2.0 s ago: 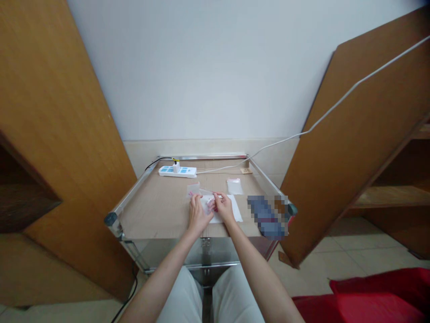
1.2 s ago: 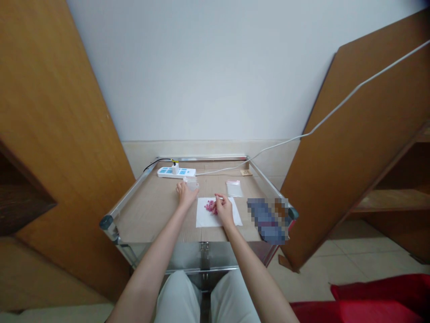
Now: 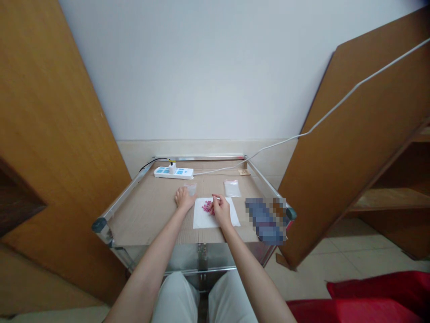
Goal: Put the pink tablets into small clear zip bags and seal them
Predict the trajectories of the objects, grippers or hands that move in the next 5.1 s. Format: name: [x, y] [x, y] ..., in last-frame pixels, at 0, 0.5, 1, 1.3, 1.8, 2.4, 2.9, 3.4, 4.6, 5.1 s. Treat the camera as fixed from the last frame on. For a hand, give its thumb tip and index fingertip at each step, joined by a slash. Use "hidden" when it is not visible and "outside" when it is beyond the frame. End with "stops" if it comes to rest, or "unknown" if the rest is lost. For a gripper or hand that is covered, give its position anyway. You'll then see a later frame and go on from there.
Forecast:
small clear zip bag: [232, 188] [232, 188] [232, 188] [229, 188] [229, 187] [227, 188] [203, 196] [202, 197] [195, 209] [195, 210]
left hand: [195, 195]/[187, 189] [189, 198]/[186, 194] [192, 202]/[190, 198] [194, 203]/[192, 199] [194, 203]/[191, 199] [194, 202]/[192, 200] [195, 200]/[200, 200] [195, 204]/[195, 196] [200, 206]/[199, 206] [197, 205]/[199, 206]
right hand: [214, 197]/[211, 196] [216, 196]/[213, 195] [223, 191]/[228, 183] [223, 194]/[230, 186] [227, 191]/[230, 187] [227, 180]/[225, 179] [210, 197]/[210, 195] [207, 204]/[206, 200] [203, 206]/[199, 205] [201, 208]/[197, 207]

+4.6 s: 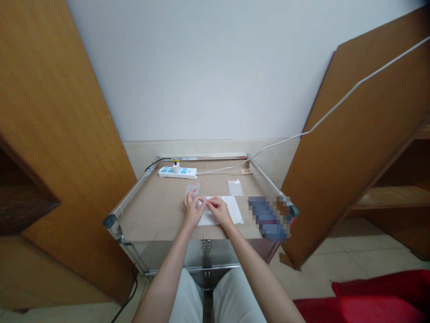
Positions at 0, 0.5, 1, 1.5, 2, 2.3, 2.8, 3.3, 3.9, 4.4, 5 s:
right hand: [207, 203]/[204, 202] [206, 204]/[202, 204] [207, 205]/[206, 207] [208, 205]/[208, 207] [207, 205]/[207, 207] [207, 204]/[206, 205] [210, 202]/[209, 201] [211, 203]/[205, 200] [205, 206]/[205, 199] [216, 201]/[214, 196] [215, 201]/[214, 201]

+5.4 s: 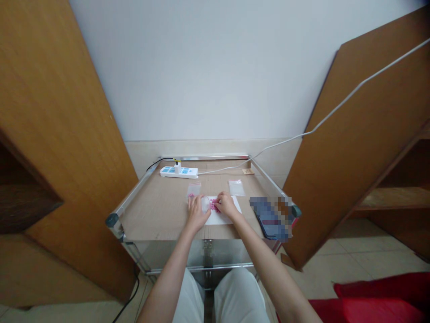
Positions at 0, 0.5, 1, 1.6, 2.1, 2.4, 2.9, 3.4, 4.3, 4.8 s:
right hand: [216, 203]/[216, 203] [208, 200]/[207, 201] [209, 206]/[205, 206] [225, 202]/[222, 201] [227, 207]/[224, 208] [223, 202]/[222, 203] [209, 198]/[207, 198] [226, 203]/[224, 203] [208, 199]/[207, 199] [219, 198]/[217, 198]

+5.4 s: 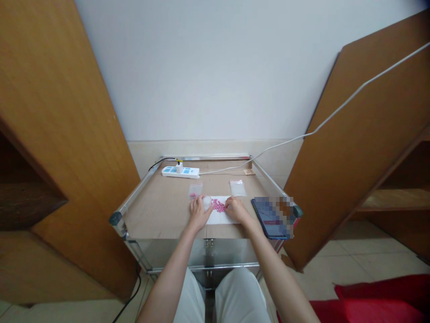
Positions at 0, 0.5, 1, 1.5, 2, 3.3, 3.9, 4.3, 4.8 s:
right hand: [227, 208]/[226, 209] [218, 197]/[218, 197] [209, 199]/[208, 200] [225, 203]/[223, 203] [222, 199]/[221, 199] [226, 204]/[224, 204] [207, 198]/[206, 199] [218, 195]/[216, 196] [225, 202]/[223, 203]

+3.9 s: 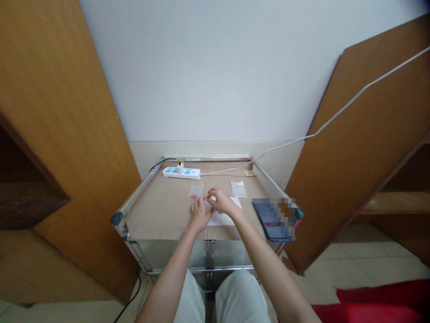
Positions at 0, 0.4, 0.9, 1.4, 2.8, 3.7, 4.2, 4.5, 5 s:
right hand: [208, 199]/[207, 200] [219, 196]/[217, 197] [226, 203]/[224, 204] [225, 202]/[224, 202] [209, 201]/[208, 202] [213, 201]/[210, 201] [214, 205]/[212, 202] [214, 205]/[214, 203] [216, 204]/[214, 205]

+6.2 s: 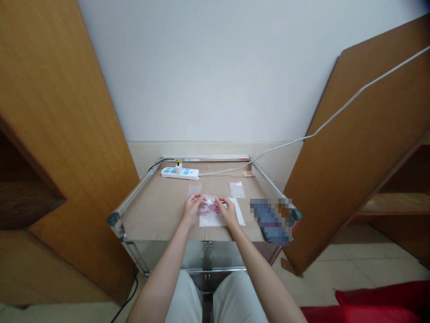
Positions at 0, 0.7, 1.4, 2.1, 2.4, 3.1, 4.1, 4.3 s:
small clear zip bag: [209, 207] [208, 213] stops
left hand: [203, 196]/[202, 196] [206, 202]/[206, 201] [208, 203]/[207, 202] [208, 205]/[208, 204] [208, 205]/[207, 204] [208, 205]/[207, 204] [205, 203]/[205, 203] [204, 203]/[205, 202]
right hand: [218, 200]/[215, 202] [214, 201]/[213, 203] [214, 202]/[211, 203] stops

